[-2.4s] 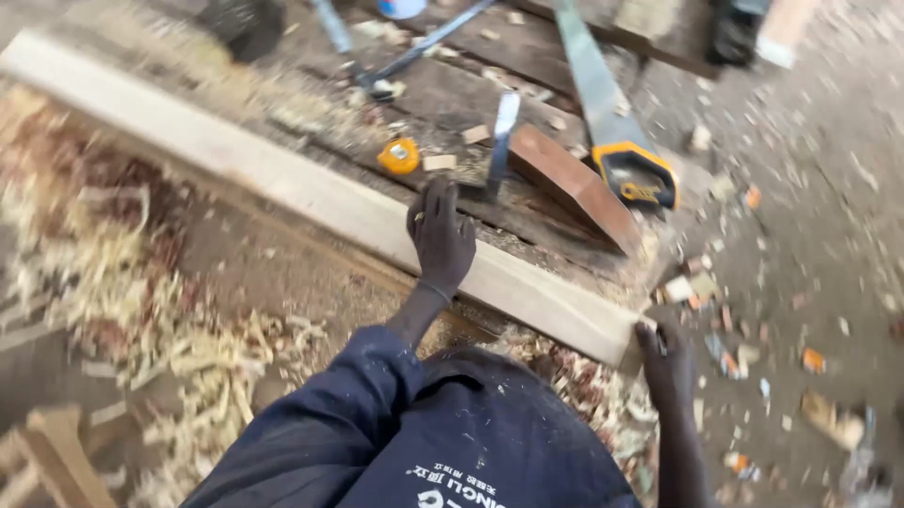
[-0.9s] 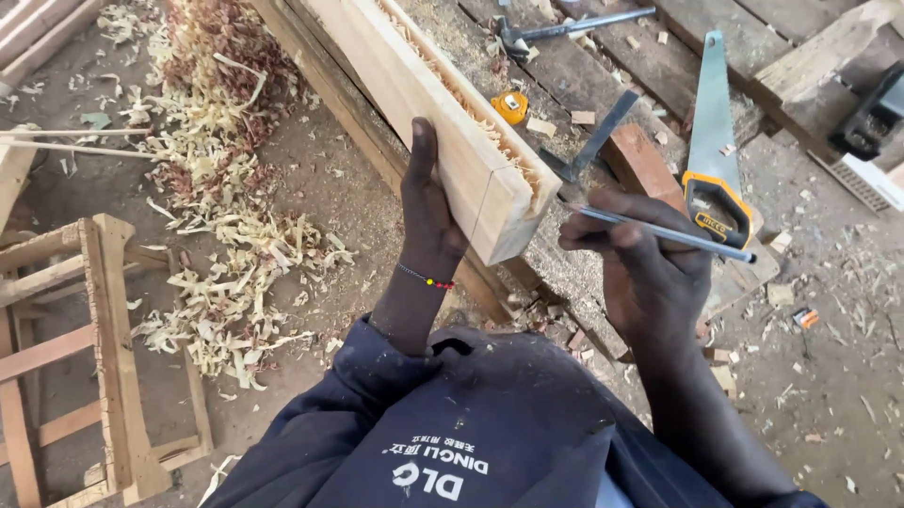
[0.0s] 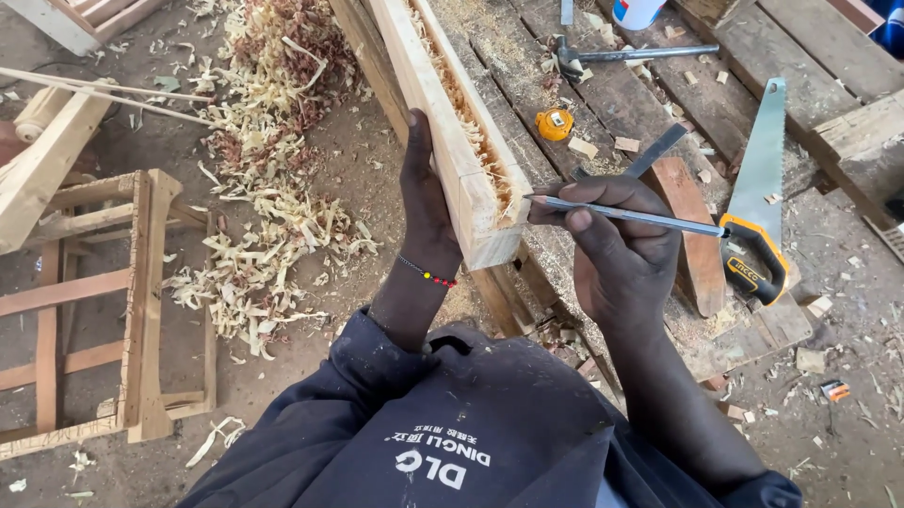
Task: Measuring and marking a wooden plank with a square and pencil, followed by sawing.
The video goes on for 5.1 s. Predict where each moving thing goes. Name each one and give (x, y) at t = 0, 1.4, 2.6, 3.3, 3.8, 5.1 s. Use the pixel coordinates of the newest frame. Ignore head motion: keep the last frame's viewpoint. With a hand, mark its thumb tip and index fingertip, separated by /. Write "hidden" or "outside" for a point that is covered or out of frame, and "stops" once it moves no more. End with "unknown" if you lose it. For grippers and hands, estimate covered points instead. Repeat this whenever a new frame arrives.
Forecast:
long pale wooden plank: (445, 106) (431, 120) (457, 135) (442, 162) (453, 171) (465, 185)
blue-grey pencil: (629, 216) (574, 226) (592, 280) (590, 269) (561, 274) (553, 291)
left hand: (420, 120)/(450, 95) (397, 127)/(445, 100) (431, 140)/(454, 137) (437, 202)/(464, 187) (504, 212)/(464, 197) (501, 220)/(452, 210)
right hand: (572, 215)/(568, 193) (521, 228)/(522, 210) (543, 291)/(546, 276) (537, 280)/(536, 264) (518, 290)/(517, 282) (508, 305)/(511, 295)

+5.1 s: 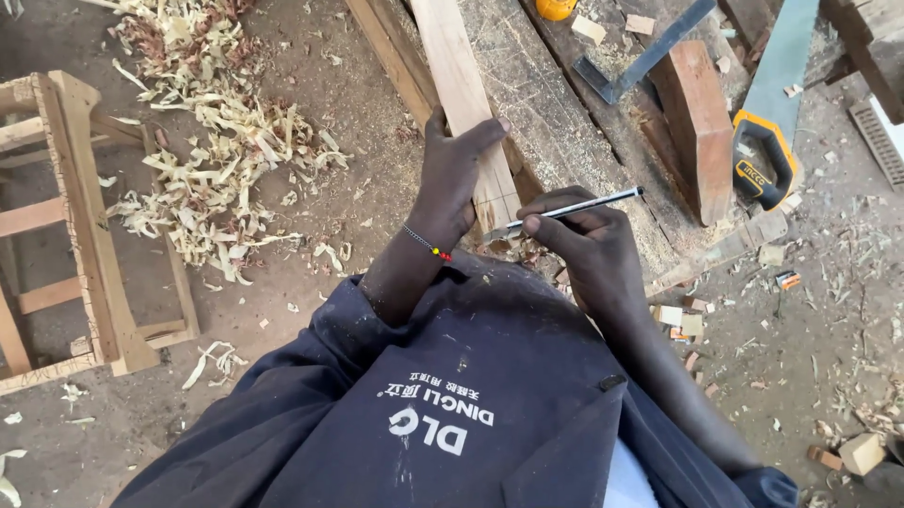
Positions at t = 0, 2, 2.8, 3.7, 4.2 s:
long pale wooden plank: (459, 78) (538, 41) outside (556, 35) (566, 72)
hand saw with orange and black handle: (773, 99) (773, 99) (773, 99) outside (697, 331)
left hand: (507, 123)/(441, 112) (555, 198)/(615, 174) (604, 239)/(654, 208) (700, 283)/(721, 232) (706, 226)/(696, 238)
right hand: (521, 227)/(523, 214) outside (678, 165)/(677, 168) (880, 218)/outside (615, 376)/(614, 377)

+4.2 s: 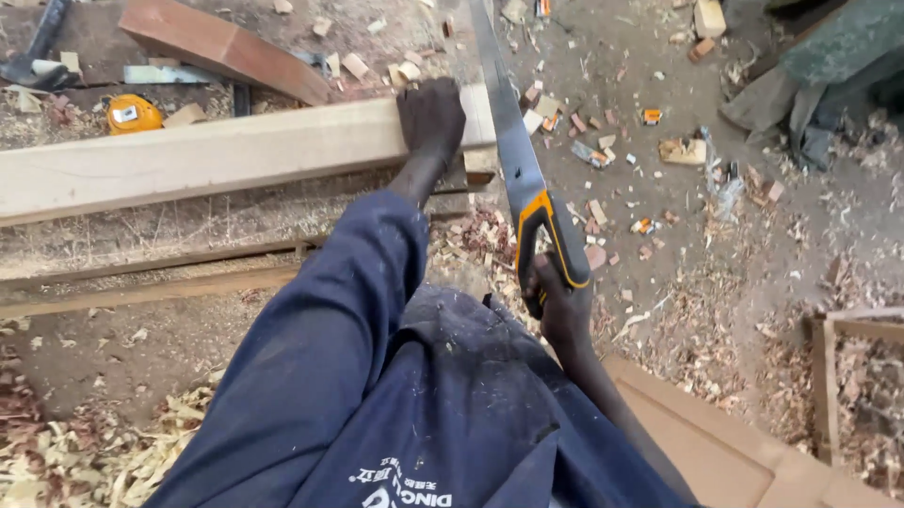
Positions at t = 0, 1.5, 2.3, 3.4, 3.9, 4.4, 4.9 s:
long pale wooden plank: (226, 155) (218, 156) (216, 155) (207, 162) (205, 155) (199, 159) (191, 158)
hand saw with orange and black handle: (523, 176) (530, 252) (505, 138) (526, 173) (541, 223) (509, 107) (492, 51)
left hand: (445, 91)/(453, 103) (471, 77)/(458, 95) (475, 74)/(464, 98) (373, 96)/(351, 104) stops
right hand: (539, 259)/(540, 257) (554, 341)/(557, 367) (527, 217)/(525, 230) (538, 270)/(538, 295) (554, 336)/(557, 347) (522, 203)/(534, 221) (491, 129)/(497, 150)

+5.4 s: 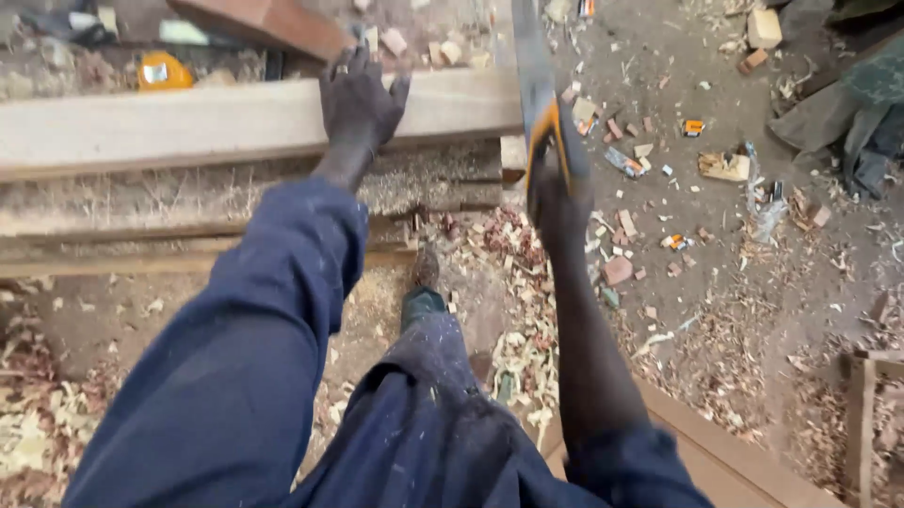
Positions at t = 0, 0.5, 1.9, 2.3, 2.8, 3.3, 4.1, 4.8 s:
long pale wooden plank: (233, 121) (240, 114) (232, 117) (238, 112) (239, 114) (218, 107) (213, 115) (223, 116)
hand saw with orange and black handle: (540, 99) (547, 177) (540, 62) (538, 194) (553, 253) (550, 222) (543, 124) (533, 58)
left hand: (405, 71)/(384, 76) (404, 67)/(389, 72) (402, 65)/(381, 67) (400, 67)/(379, 61) (402, 66)/(384, 74) (402, 59)/(379, 48) (400, 66)/(374, 56) (405, 70)/(382, 64)
right hand: (546, 172)/(552, 176) (564, 269)/(553, 249) (534, 142)/(531, 152) (539, 283)/(539, 287) (555, 367)/(551, 376) (556, 333)/(561, 331) (554, 234)/(558, 251) (551, 95)/(551, 106)

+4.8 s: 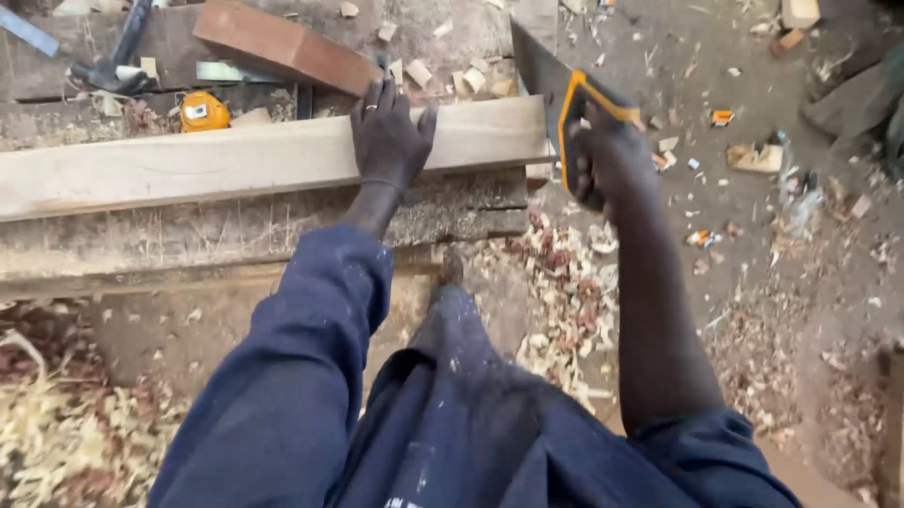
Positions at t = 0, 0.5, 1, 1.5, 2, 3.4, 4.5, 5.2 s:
long pale wooden plank: (261, 158) (216, 154) (153, 146) (183, 153) (227, 154) stops
hand saw with orange and black handle: (562, 96) outside outside outside stops
reddish-brown wooden mallet block: (290, 49) (290, 49) (290, 49) (272, 21) outside (817, 207) (676, 169) (649, 180)
flat slotted metal plane blade: (233, 72) (233, 72) (233, 72) (233, 72) (292, 69) (617, 58) (607, 111) (600, 113)
left hand: (432, 105)/(409, 98) (436, 101)/(406, 92) (395, 92)/(372, 62) (399, 114)/(390, 136) (343, 63)/(351, 50) (652, 10)/(635, 37) (639, 115)/(635, 107) (633, 118)/(637, 117)
right hand: (580, 131)/(581, 142) outside (450, 60)/(418, 28) (342, 72)/(334, 12) outside (706, 267)/(716, 244) (668, 231)/(680, 225) (633, 246)/(628, 250)

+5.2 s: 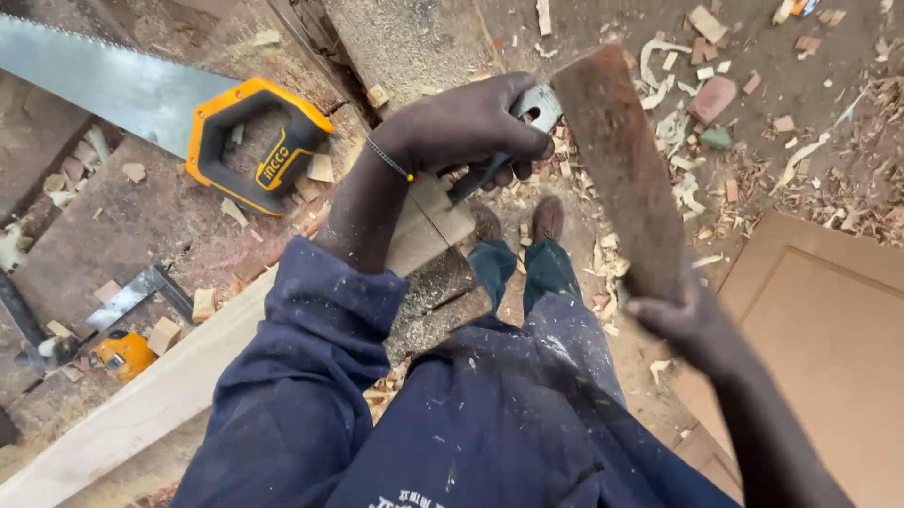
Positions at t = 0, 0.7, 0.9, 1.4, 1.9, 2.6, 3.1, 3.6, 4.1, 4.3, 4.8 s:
reddish-brown wooden mallet block: (624, 176) (687, 172) (762, 188) (815, 317) (628, 172) (620, 176) (609, 205) (697, 196) (705, 200) (701, 198) (689, 199)
flat slotted metal plane blade: (501, 144) (289, 64) (490, 106) (500, 135) (493, 142) (504, 143) (481, 169) (505, 91) (502, 103) (488, 116) (492, 143)
left hand: (542, 155)/(558, 117) (256, 59)/outside (506, 95)/(523, 88) (536, 124)/(542, 123) (540, 139)/(540, 139) (540, 144)/(543, 144) (492, 176)/(479, 190) (515, 106)/(531, 90) (511, 120)/(518, 122) (511, 110)/(516, 105) (529, 134)/(529, 134)
right hand: (627, 310)/(629, 293) (646, 294)/(672, 246) (670, 317)/(666, 276) (813, 337)/(846, 248) (638, 299)/(649, 286) (628, 297)/(621, 286) (607, 302)/(618, 261) (661, 291)/(669, 264) (666, 289)/(673, 260) (662, 288)/(666, 260) (651, 293)/(667, 264)

